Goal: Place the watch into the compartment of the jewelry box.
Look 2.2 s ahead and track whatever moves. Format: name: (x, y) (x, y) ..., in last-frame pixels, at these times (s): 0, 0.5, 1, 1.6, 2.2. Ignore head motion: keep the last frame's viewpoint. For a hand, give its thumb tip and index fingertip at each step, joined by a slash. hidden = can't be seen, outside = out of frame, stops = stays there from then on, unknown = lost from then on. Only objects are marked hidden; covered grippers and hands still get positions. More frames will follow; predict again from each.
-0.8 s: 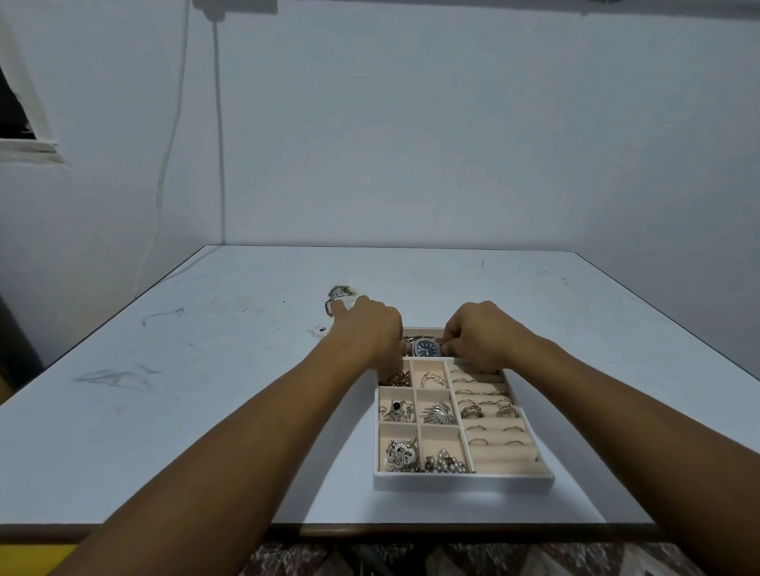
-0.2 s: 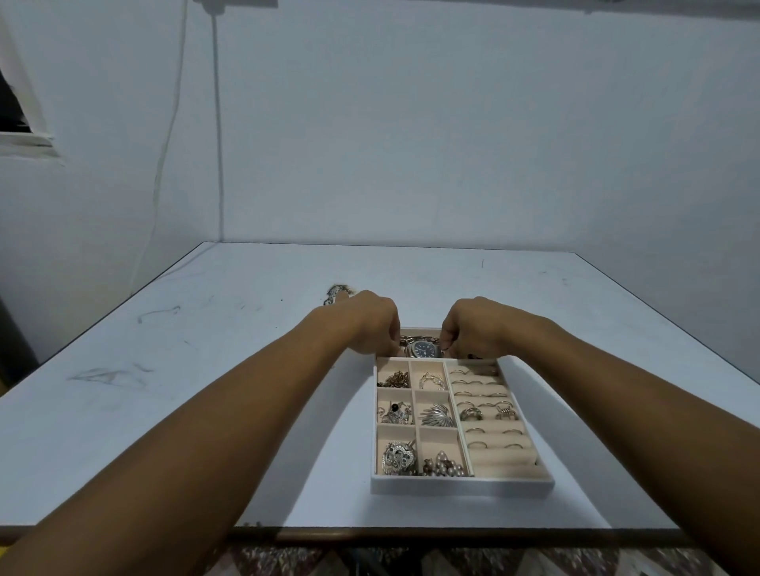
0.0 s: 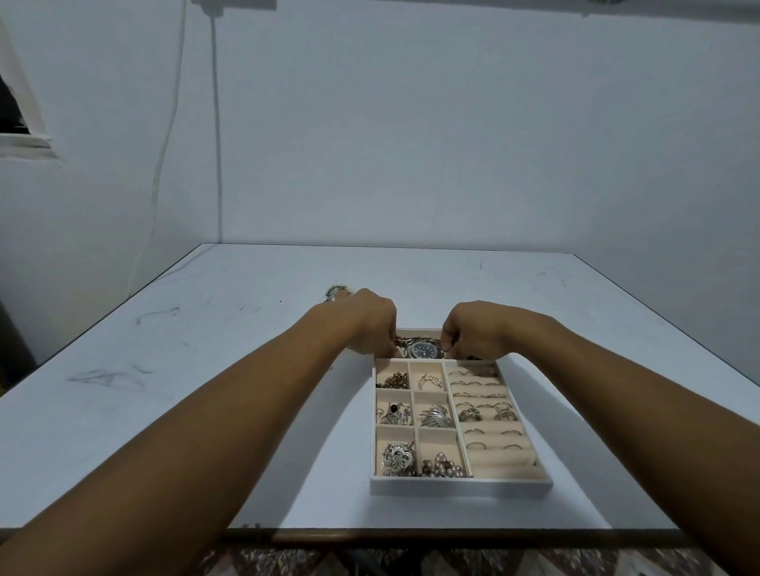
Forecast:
beige compartmented jewelry box: (450, 407) (450, 407) (450, 407) (450, 405) (442, 374)
left hand: (397, 349)/(389, 354) (394, 347)/(387, 354) (405, 380)/(393, 338) (391, 432)/(408, 395) (372, 402)/(382, 391)
right hand: (454, 350)/(444, 353) (443, 351)/(432, 352) (475, 355)/(473, 331) (525, 433)/(507, 392) (514, 396)/(495, 366)

